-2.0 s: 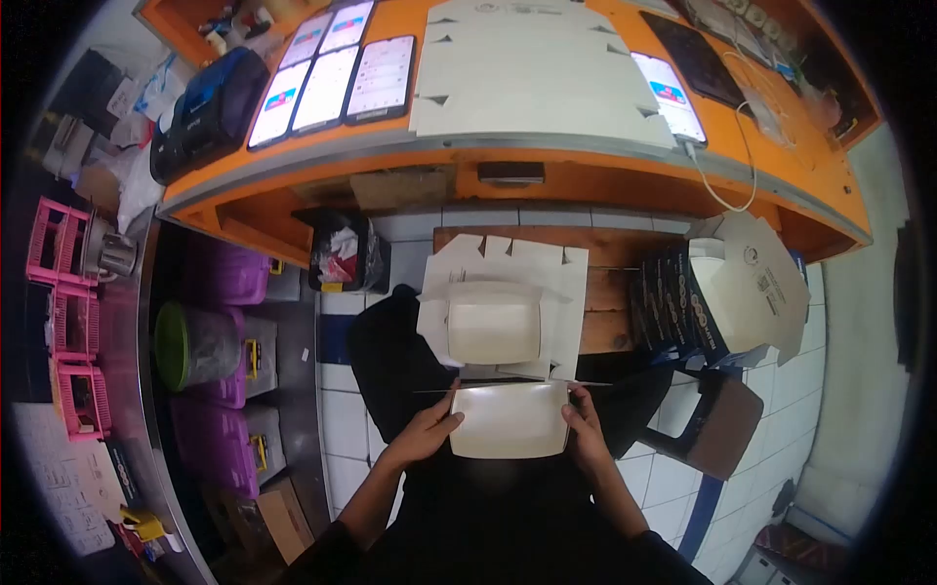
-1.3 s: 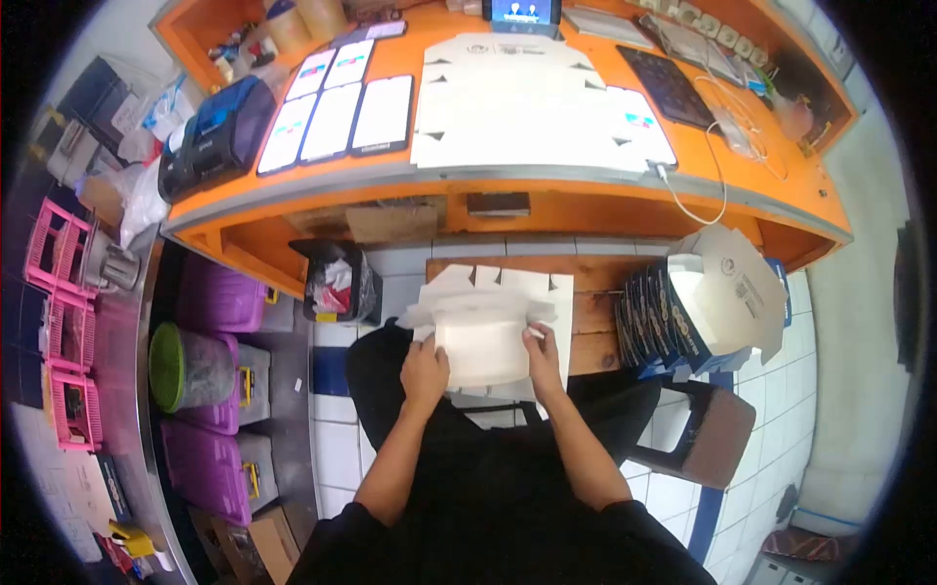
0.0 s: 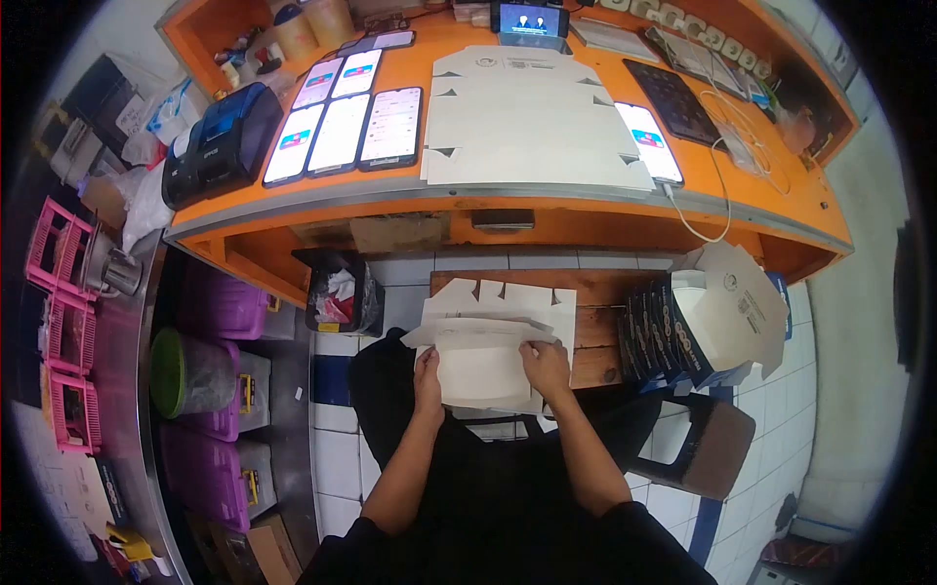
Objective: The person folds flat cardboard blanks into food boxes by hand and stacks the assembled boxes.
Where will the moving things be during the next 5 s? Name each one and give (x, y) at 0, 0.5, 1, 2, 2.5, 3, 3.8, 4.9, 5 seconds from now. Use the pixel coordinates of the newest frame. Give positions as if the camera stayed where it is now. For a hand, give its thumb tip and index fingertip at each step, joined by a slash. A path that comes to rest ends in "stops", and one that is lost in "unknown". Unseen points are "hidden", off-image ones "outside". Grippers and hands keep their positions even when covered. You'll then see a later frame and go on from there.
blue and orange cardboard food box: (482, 366) (472, 362) (477, 358) (465, 373) (490, 352) (487, 358) (500, 345) (514, 352) (510, 373)
blue and orange cardboard food box: hidden hidden (508, 383) (504, 400) (521, 383) (521, 391) (516, 391) (517, 399) hidden
left hand: (432, 351)/(439, 348) (434, 357)/(440, 350) (470, 360)/(478, 359) (507, 393)/(497, 395) (497, 380)/(498, 387) (504, 387)/(504, 400) (438, 350)/(457, 371) (465, 366)/(473, 358) (455, 363)/(461, 356)
right hand: (525, 346)/(535, 348) (509, 384)/(526, 344) (512, 426)/(526, 349) (510, 439)/(519, 375) (517, 435)/(520, 370) (517, 440)/(522, 377) (566, 379)/(558, 367) (545, 390)/(546, 367) (553, 399)/(558, 354)

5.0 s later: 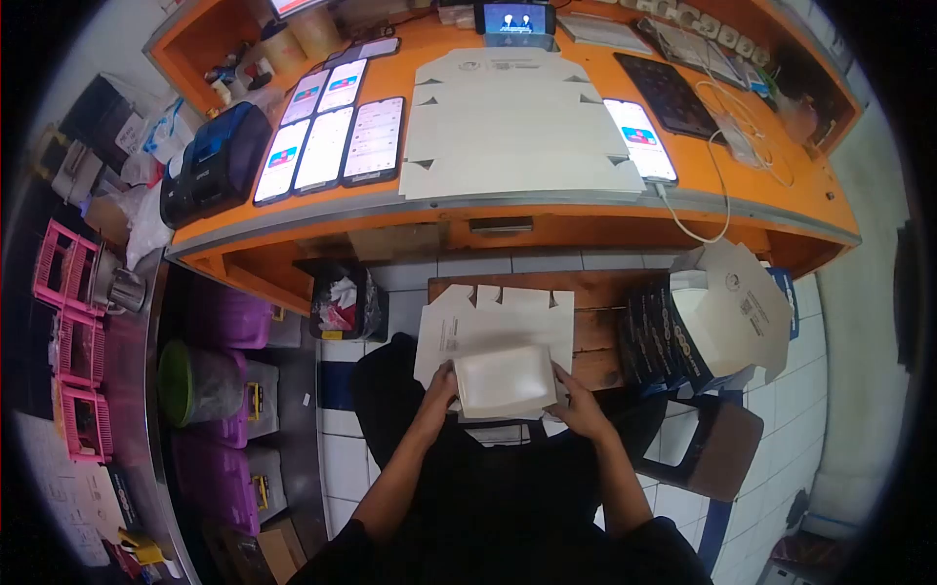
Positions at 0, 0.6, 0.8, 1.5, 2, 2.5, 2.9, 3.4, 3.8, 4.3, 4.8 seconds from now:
blue and orange cardboard food box: (717, 325) (717, 319) (718, 320) (750, 339) (688, 359) (501, 422) (509, 439) (512, 435) (515, 456) (506, 374) (494, 378)
left hand: (449, 372)/(457, 363) (459, 381)/(434, 369) (414, 388)/(416, 376) unknown
right hand: (550, 406)/(554, 361) (690, 356)/(696, 344) (700, 354)/(704, 348) (726, 382)/(730, 376) (656, 435)/(650, 429) (533, 467)/(546, 432) (568, 418)/(572, 387) (561, 425)/(568, 390) (568, 438)/(572, 410) (557, 366)/(562, 348) (541, 358)/(540, 359)

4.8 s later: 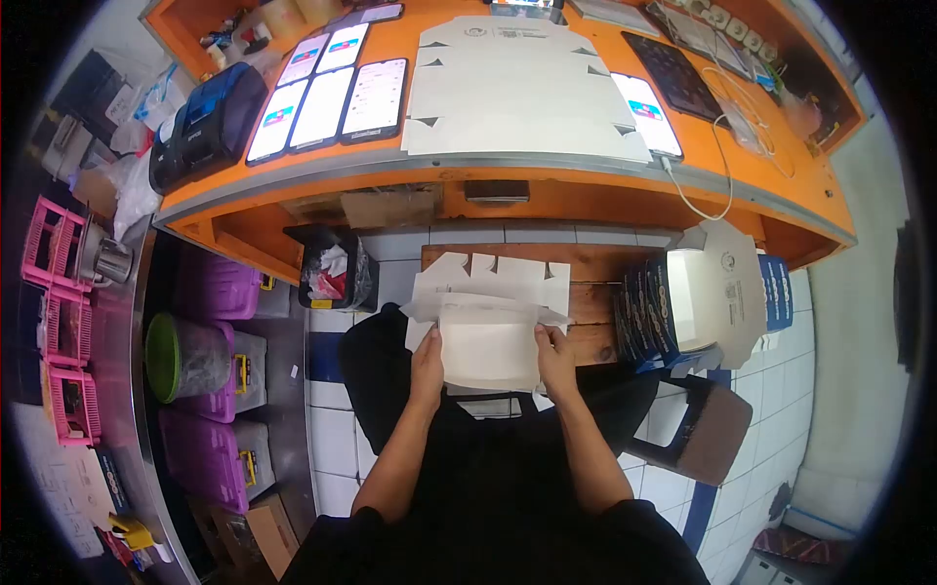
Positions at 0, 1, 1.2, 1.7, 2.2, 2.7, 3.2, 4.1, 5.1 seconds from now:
blue and orange cardboard food box: (698, 300) (698, 300) (698, 300) (698, 300) (720, 298) (560, 358) (506, 439) (490, 344) (490, 341)
left hand: (436, 331)/(443, 322) (439, 332)/(441, 327) (439, 332)/(442, 329) (417, 337)/(429, 336) (407, 341)/(415, 335) (474, 383)/(461, 338) (443, 420)/(448, 396) (427, 336)/(439, 325) (433, 334)/(438, 333)
right hand: (537, 328)/(535, 330) (536, 320)/(539, 318) (537, 319)/(538, 319) (584, 331)/(602, 323) (682, 326)/(689, 311) (586, 392)/(577, 380) (567, 424)/(570, 396) (540, 322)/(538, 319) (534, 320)/(536, 323)

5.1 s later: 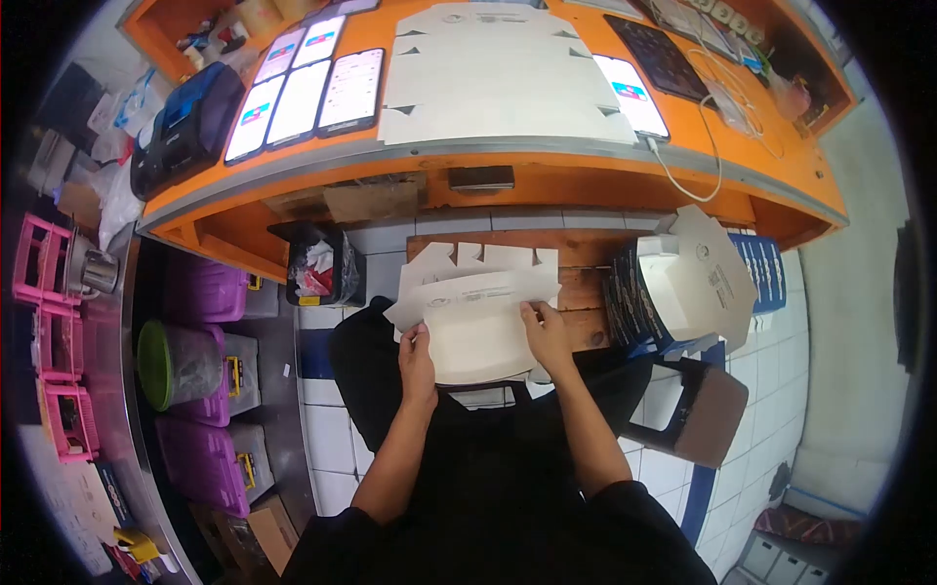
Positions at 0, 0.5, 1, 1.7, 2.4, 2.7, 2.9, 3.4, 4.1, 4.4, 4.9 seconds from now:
blue and orange cardboard food box: (682, 290) (686, 287) (548, 339) (489, 349) (476, 334) (476, 332) (474, 334) (476, 336) (479, 336) (477, 334) (489, 332)
left hand: (420, 326)/(426, 325) (397, 339)/(404, 337) (471, 361)/(473, 334) (425, 351)/(427, 332) (411, 336)/(427, 323) (412, 333)/(425, 316) (413, 332)/(425, 318) (408, 337)/(425, 323) (419, 327)/(427, 325) (424, 333)/(424, 325) (434, 340)/(430, 325)
right hand: (523, 307)/(525, 310) (662, 327)/(668, 317) (575, 405)/(568, 398) (555, 328)/(553, 305) (527, 306)/(524, 300) (526, 306)/(521, 293) (527, 310)/(521, 294) (524, 313)/(519, 296) (526, 297)/(522, 302) (526, 302)/(526, 306) (568, 316)/(586, 297)

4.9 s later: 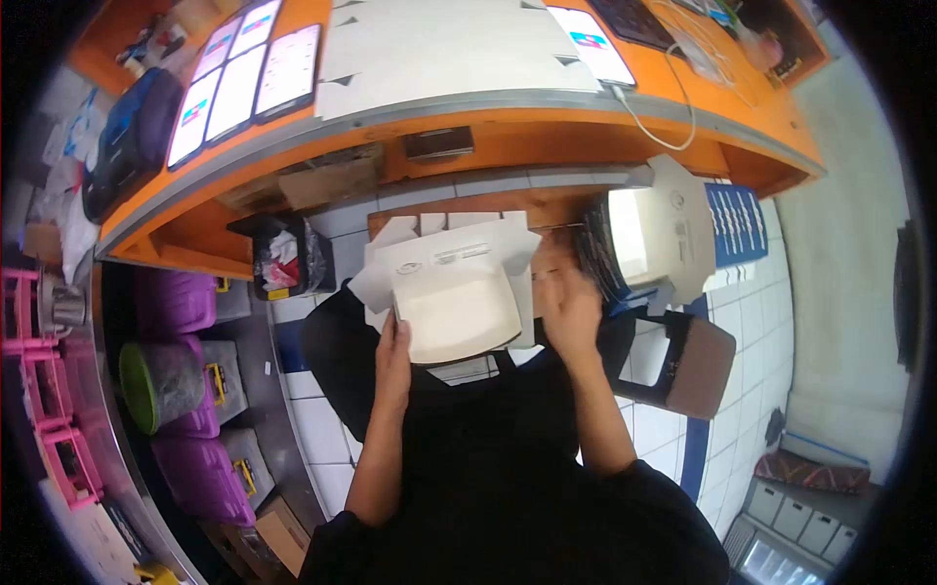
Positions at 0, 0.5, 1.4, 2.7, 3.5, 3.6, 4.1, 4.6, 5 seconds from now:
blue and orange cardboard food box: (644, 234) (674, 236) (495, 378) (449, 305) (447, 307) (445, 303) (438, 307) (410, 298) (410, 298)
blue and orange cardboard food box: hidden hidden (639, 247) (639, 247) (639, 247) (639, 247) (635, 240) (691, 274) (533, 387)
left hand: (403, 320)/(398, 305) (369, 334)/(358, 314) (410, 369)/(418, 337) (382, 309)/(396, 297) (384, 304)/(392, 289) (391, 306)/(395, 292) (383, 315)/(390, 303) (368, 341)/(368, 327) (481, 378)/(431, 308)
right hand: (543, 280)/(559, 258) (622, 274)/(627, 258) (578, 356)/(564, 333) (505, 269)/(502, 258) (502, 258)/(508, 264) (505, 255)/(508, 261) (597, 257)/(619, 241) (636, 309)/(636, 297) (555, 390)/(550, 375)

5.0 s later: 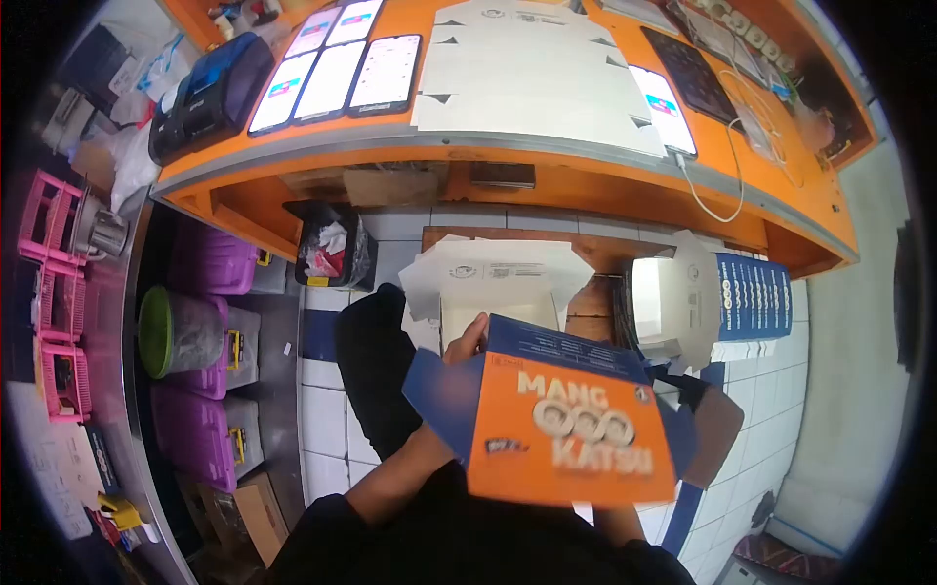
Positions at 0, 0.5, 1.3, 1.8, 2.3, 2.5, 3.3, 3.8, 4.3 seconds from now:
blue and orange cardboard food box: (558, 414) (573, 421) (508, 323) (500, 325) (503, 329) (504, 319) (492, 318) stops
blue and orange cardboard food box: (666, 298) (666, 298) (666, 298) (666, 298) (666, 298) (666, 298) (679, 294) (612, 414) (577, 402)
left hand: (513, 396)/(481, 324) (508, 422)/(501, 371) (439, 315)/(451, 305) (431, 320)/(439, 301) (439, 316)/(442, 304) (437, 312)/(445, 303) (402, 327)/(411, 315) (535, 394)/(529, 355) (501, 401)/(510, 367)
right hand: (570, 425)/(570, 411) (608, 427)/(623, 402) (566, 303)/(557, 300) (558, 302)/(552, 293) (556, 290)/(559, 297) (575, 291)/(568, 297) (636, 326)/(641, 311) (616, 398)/(619, 382) (656, 405)/(664, 374)

